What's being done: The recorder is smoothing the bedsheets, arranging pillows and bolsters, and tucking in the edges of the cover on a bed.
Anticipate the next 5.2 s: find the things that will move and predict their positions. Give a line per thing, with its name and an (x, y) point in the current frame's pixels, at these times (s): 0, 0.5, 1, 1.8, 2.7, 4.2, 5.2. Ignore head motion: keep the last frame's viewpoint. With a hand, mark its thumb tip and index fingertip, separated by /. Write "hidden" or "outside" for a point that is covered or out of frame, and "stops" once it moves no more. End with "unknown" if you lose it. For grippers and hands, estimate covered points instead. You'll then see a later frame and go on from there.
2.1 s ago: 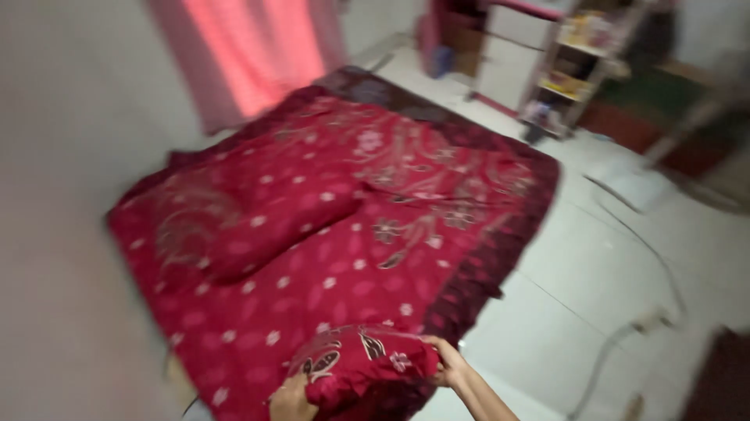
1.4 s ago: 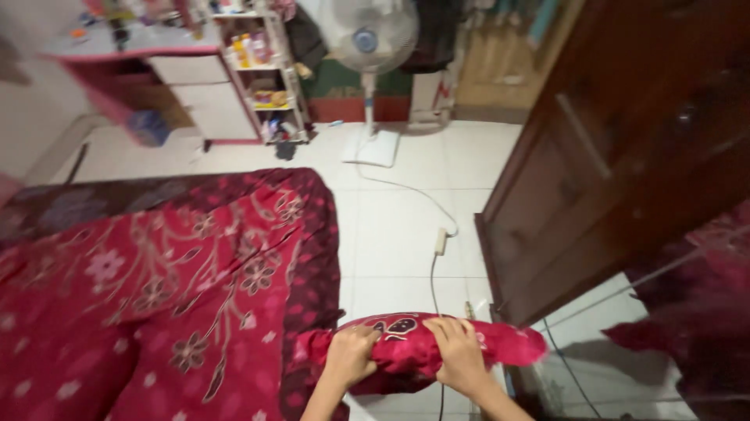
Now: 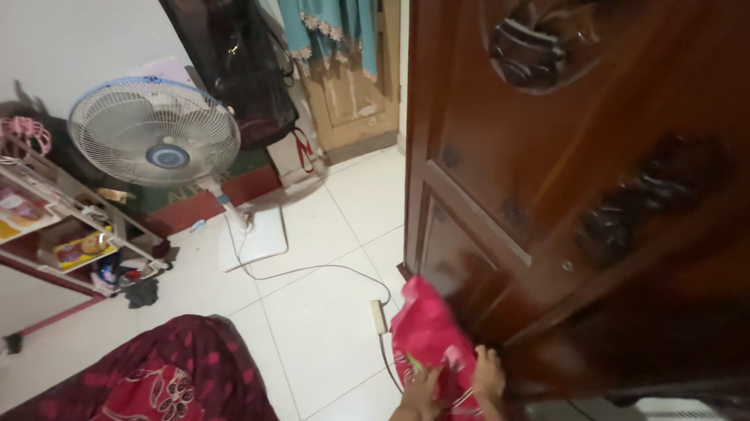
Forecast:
red floral pillow: (438, 357) (443, 348) (408, 340) hidden hidden hidden hidden
left hand: (443, 404)/(437, 363) (397, 411)/(380, 376) outside outside outside outside outside
right hand: (474, 366)/(473, 348) (441, 378)/(436, 350) (337, 417)/(329, 375) outside outside outside outside

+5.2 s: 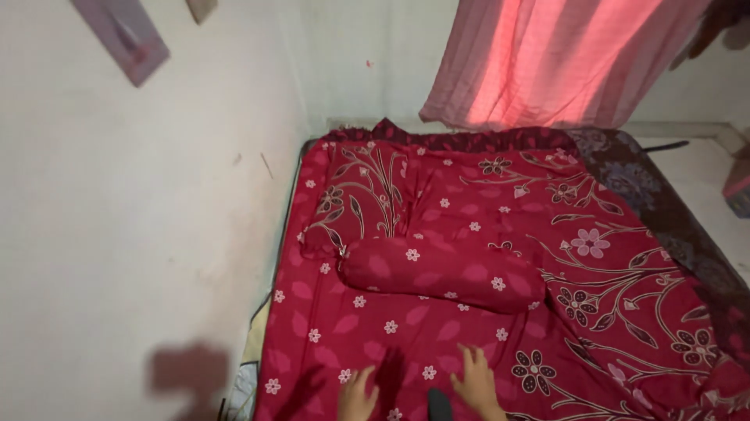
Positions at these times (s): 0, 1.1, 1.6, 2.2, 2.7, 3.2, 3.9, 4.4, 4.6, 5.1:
red floral bolster: (442, 274) (452, 262) (444, 284) (450, 307) (447, 305) (415, 317) (515, 318) outside outside outside
left hand: (377, 390)/(373, 366) (409, 279)/(404, 256) (395, 312)/(388, 296) (382, 338)/(380, 335) (443, 313)/(445, 299) (433, 323)/(436, 319) (501, 314)/(482, 291) outside outside outside
right hand: (451, 378)/(459, 344) (463, 287)/(469, 258) (450, 310)/(453, 297) (459, 320)/(455, 315) (462, 313)/(458, 308) (524, 310)/(530, 312) (528, 298)/(481, 286) outside/(532, 352) outside/(537, 410) outside

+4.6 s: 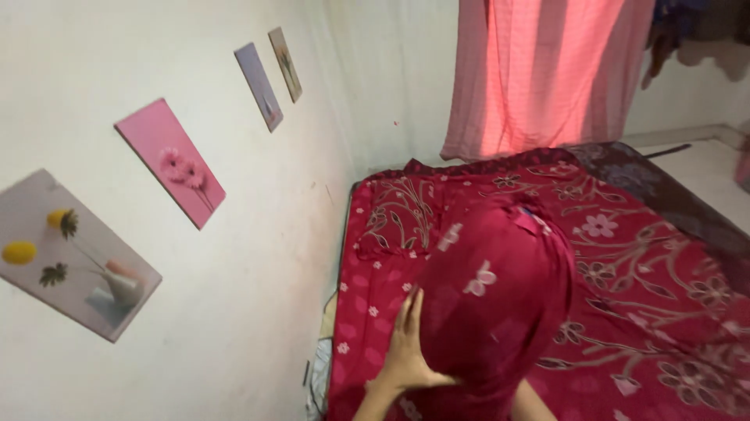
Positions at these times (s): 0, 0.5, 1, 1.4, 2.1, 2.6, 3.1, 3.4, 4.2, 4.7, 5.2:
red floral bolster: (492, 316) outside outside outside outside outside outside hidden hidden hidden hidden
left hand: (463, 384)/(417, 289) (451, 371)/(445, 359) (400, 336)/(418, 337) (476, 364)/(488, 361) outside outside outside unknown
right hand: (499, 310)/(467, 275) (451, 367)/(448, 350) outside/(416, 378) outside/(475, 412) outside outside unknown

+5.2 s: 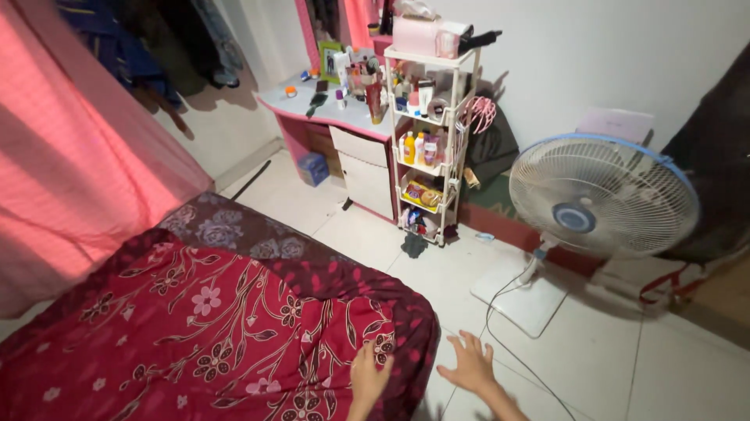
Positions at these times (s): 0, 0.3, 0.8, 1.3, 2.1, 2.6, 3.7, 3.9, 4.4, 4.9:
left hand: (391, 356)/(374, 338) (397, 286)/(380, 276) (380, 212)/(364, 213) (335, 186)/(319, 195) (253, 160)/(239, 172) (196, 133)/(184, 144) (121, 138)/(114, 148) (102, 140)/(96, 150) (66, 154)/(64, 164) (64, 160)/(64, 170)
right hand: (439, 372)/(450, 337) (441, 286)/(451, 260) (423, 201)/(427, 185) (365, 163)/(361, 151) (268, 121)/(262, 114) (220, 104)/(216, 99) (104, 116)/(86, 115) (80, 127)/(59, 128) (31, 161)/(9, 164) (12, 165)/outside

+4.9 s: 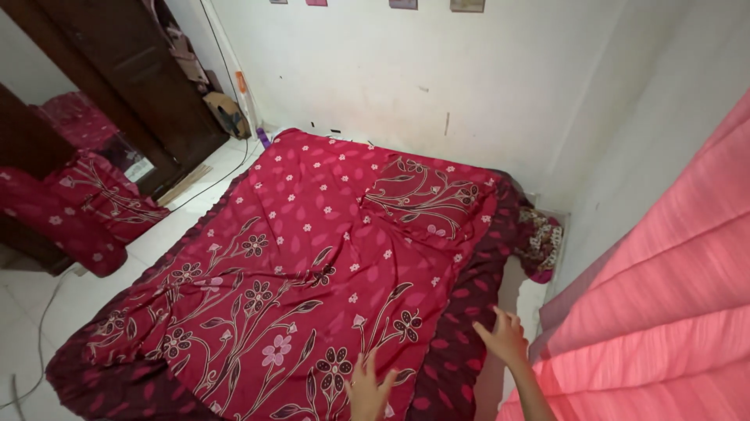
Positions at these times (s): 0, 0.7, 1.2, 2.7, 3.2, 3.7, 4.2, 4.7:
red floral pillow: (424, 199) (424, 199) (424, 199) (424, 199) (424, 199) (424, 199) (424, 199) (428, 181)
left hand: (396, 374)/(372, 350) (431, 283)/(407, 271) (461, 235)/(439, 226) (463, 154)/(451, 157) (461, 162)/(450, 163) (459, 172)/(449, 173) (454, 172)/(444, 172) (449, 180)/(440, 180)
right hand: (474, 328)/(497, 308) (518, 243)/(535, 229) (520, 195)/(533, 183) (475, 153)/(482, 147) (475, 161)/(481, 174) (453, 157)/(455, 158) (477, 163)/(484, 173) (480, 171)/(477, 175)

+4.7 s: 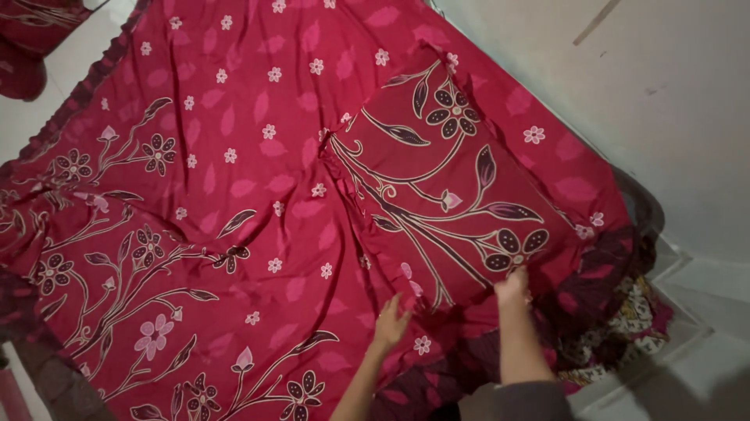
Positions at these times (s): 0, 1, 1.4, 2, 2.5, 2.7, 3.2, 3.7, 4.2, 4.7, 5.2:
red floral pillow: (445, 187) (430, 278) (441, 297) (405, 279) (259, 331) (260, 341) (266, 344) (254, 394) outside outside outside
left hand: (409, 311)/(399, 291) (345, 362)/(347, 345) outside outside outside outside outside outside outside outside outside
right hand: (522, 263)/(514, 261) (454, 315)/(463, 291) outside/(431, 419) unknown

